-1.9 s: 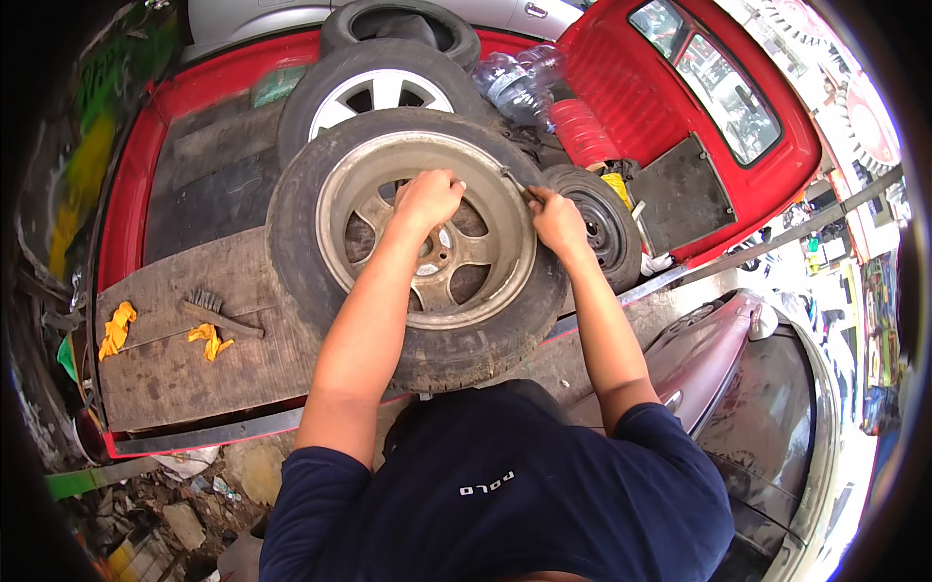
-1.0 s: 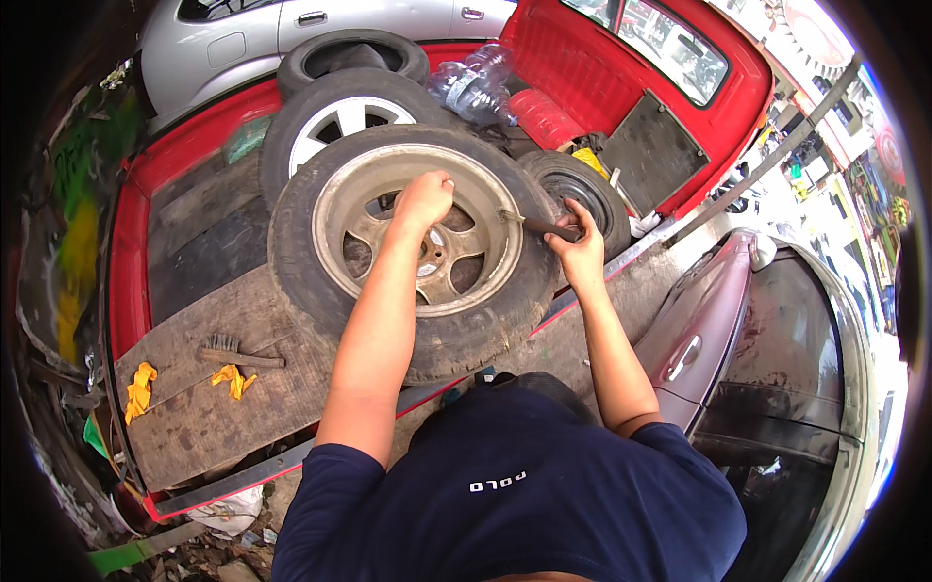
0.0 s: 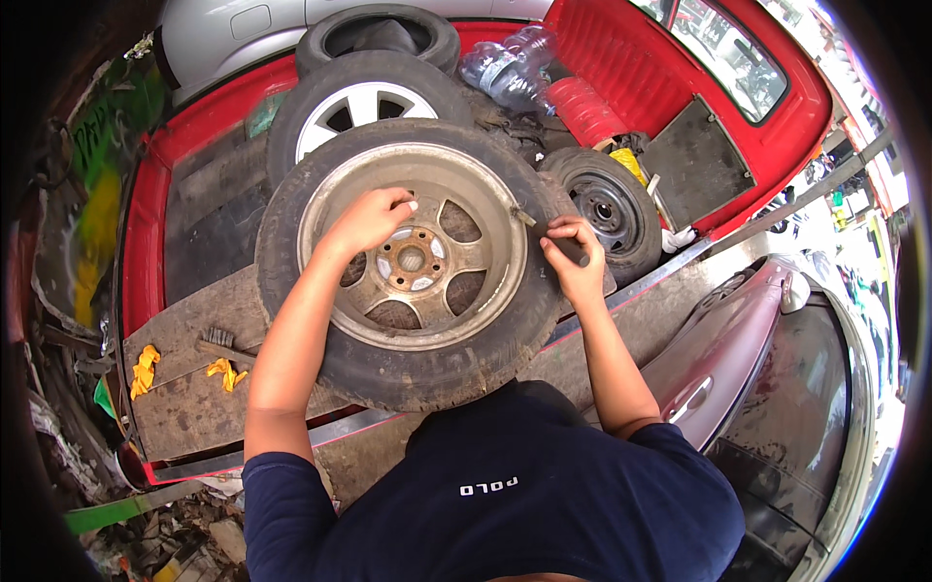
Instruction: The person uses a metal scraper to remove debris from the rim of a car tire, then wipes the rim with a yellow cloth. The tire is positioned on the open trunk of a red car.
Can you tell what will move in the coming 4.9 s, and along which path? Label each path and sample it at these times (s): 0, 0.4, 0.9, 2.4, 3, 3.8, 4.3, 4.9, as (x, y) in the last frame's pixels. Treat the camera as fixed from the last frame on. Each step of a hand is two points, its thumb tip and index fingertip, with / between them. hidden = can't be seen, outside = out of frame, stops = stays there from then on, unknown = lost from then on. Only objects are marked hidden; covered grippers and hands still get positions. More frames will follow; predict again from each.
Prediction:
metal scraper with dark handle: (553, 237) (537, 202) (538, 218) (556, 237) (558, 228) (531, 195) (548, 223) (538, 210)
right hand: (545, 242)/(551, 235) (534, 209)/(531, 198) (532, 223)/(531, 212) (548, 240)/(550, 230) (552, 228)/(554, 220) (526, 197)/(527, 189) (543, 227)/(544, 217) (533, 212)/(533, 203)

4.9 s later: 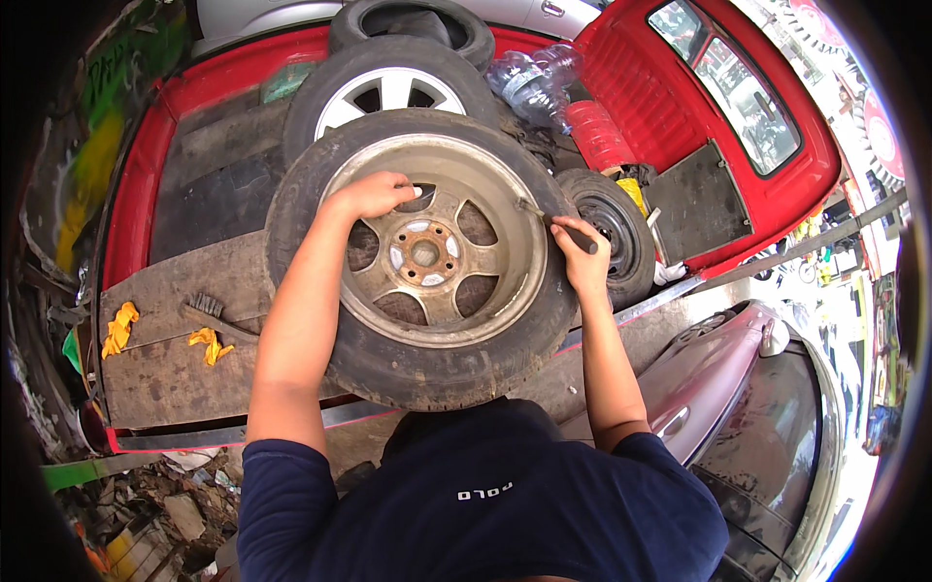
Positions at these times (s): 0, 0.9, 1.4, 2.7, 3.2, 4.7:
metal scraper with dark handle: (559, 226) (536, 185) (537, 182) (544, 184) (562, 219) (561, 226)
right hand: (554, 227)/(555, 218) (533, 190)/(534, 181) (536, 186)/(538, 178) (540, 187)/(541, 180) (558, 222)/(561, 214) (554, 232)/(560, 219)

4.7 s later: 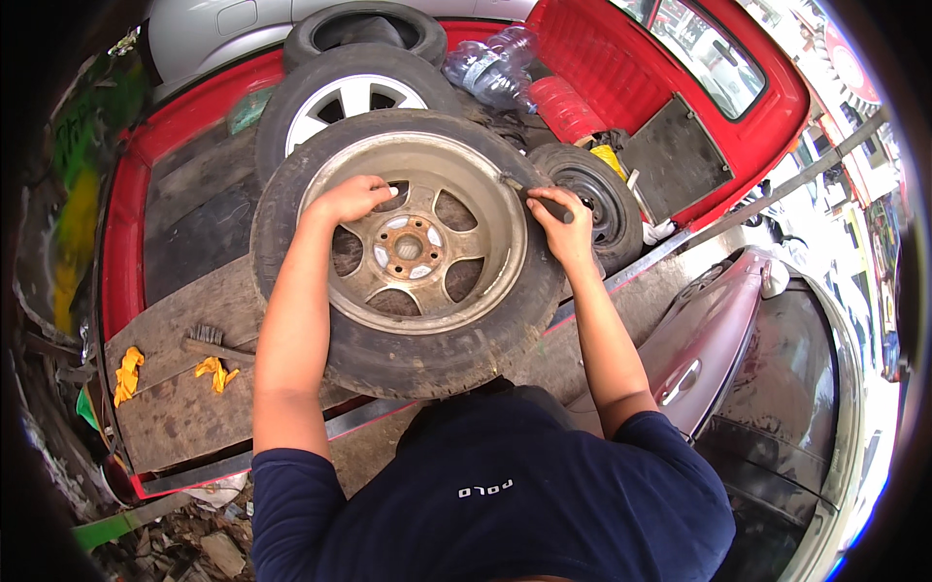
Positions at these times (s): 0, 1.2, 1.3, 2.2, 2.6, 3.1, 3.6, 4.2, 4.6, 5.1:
metal scraper with dark handle: (536, 198) (536, 202) (532, 202) (555, 221) (535, 200) (528, 186) (529, 192) (504, 177) (528, 186) (524, 179)
left hand: (396, 192)/(387, 195) (395, 190)/(386, 191) (393, 190)/(384, 191) (397, 188)/(387, 187) (397, 190)/(387, 187) (391, 192)/(381, 191) (374, 189)/(371, 190) (340, 166)/(345, 164) (321, 187)/(324, 188) (315, 194)/(317, 197)
right hand: (530, 205)/(533, 191) (531, 210)/(532, 197) (527, 213)/(528, 200) (550, 224)/(552, 211) (529, 207)/(531, 195) (524, 191)/(526, 182) (524, 200)/(525, 187) (498, 185)/(497, 175) (524, 194)/(520, 183) (522, 187)/(517, 176)

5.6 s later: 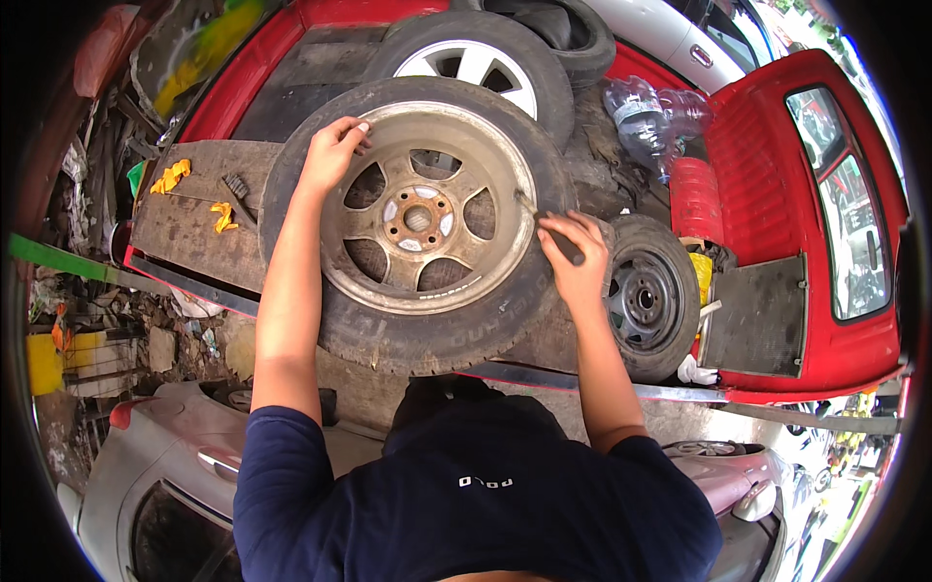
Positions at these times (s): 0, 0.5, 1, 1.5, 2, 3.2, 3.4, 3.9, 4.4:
metal scraper with dark handle: (550, 228) (553, 226) (373, 227) (235, 236) (240, 230) (224, 247) (230, 237) (232, 253) (244, 251)
small torn yellow cloth: (224, 215) (224, 215) (224, 215) (224, 215) (227, 215) (219, 247) (222, 243) (220, 251) (225, 245)
left hand: (364, 128)/(370, 130) (340, 126)/(350, 126) (204, 238)/(205, 224) (223, 227)/(223, 218) (232, 225)/(234, 220) (222, 246)/(219, 245) (224, 248)/(221, 245) (225, 237)/(227, 244) (230, 227)/(242, 224)
right hand: (542, 235)/(544, 223) (550, 239)/(553, 224) (375, 242)/(375, 223) (231, 242)/(234, 231) (236, 237)/(240, 227) (221, 255)/(224, 245) (225, 245)/(228, 235) (231, 260)/(232, 252) (240, 260)/(242, 251)

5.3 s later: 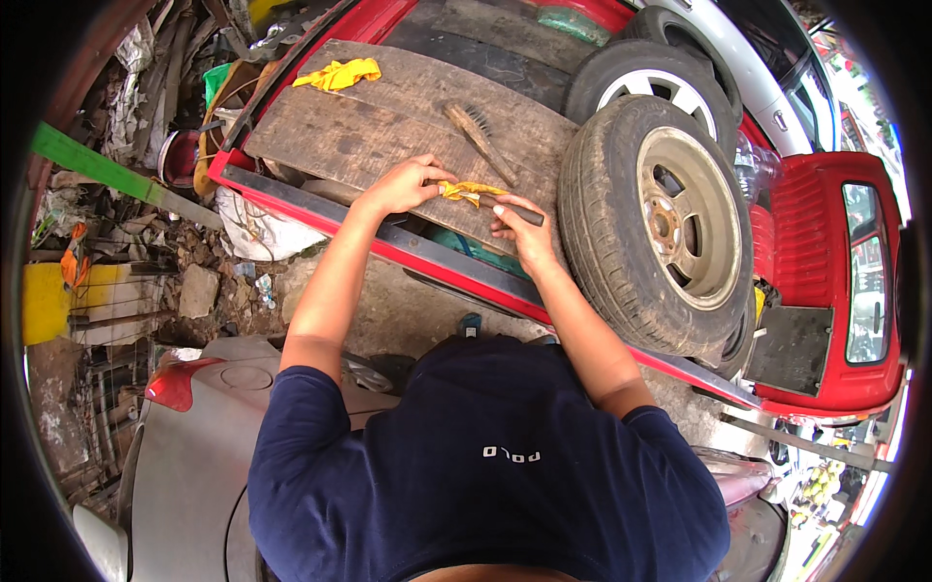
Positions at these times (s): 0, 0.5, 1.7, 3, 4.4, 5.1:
metal scraper with dark handle: (498, 204) (531, 207) (751, 254) (745, 240) (745, 247) (746, 250)
small torn yellow cloth: (465, 191) (472, 181) (731, 235) (720, 221) (724, 219) (728, 221)
left hand: (442, 190)/(454, 180) (422, 159)/(427, 130) (625, 124)/(633, 116) stops
right hand: (495, 208)/(495, 197) (541, 216)/(537, 202) (755, 257)/(755, 250) (760, 242)/(754, 238) (752, 258)/(757, 255) (751, 258)/(751, 252)

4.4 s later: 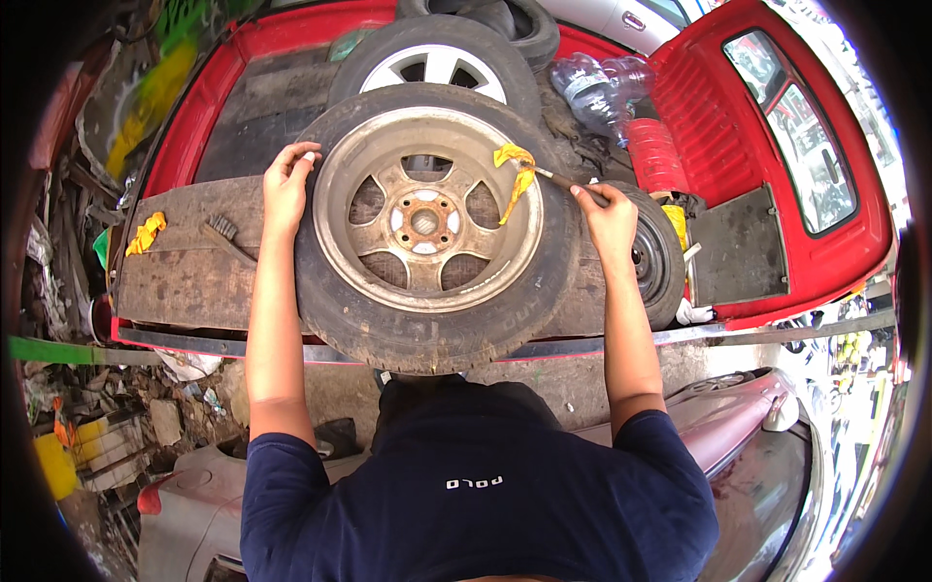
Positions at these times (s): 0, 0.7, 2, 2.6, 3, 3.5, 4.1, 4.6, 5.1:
metal scraper with dark handle: (564, 182) (562, 185) (550, 171) (549, 166) (527, 145) (503, 132) (494, 131) stops
small torn yellow cloth: (515, 166) (516, 166) (507, 158) (503, 151) (483, 133) (460, 121) (451, 123) stops
right hand: (578, 190)/(591, 181) (571, 192)/(574, 183) (567, 179)/(567, 171) (567, 171)/(565, 164) (546, 152)/(545, 144) (519, 137)/(519, 131) (511, 136)/(510, 132) (505, 130)/(506, 127) (495, 143)/(503, 135)

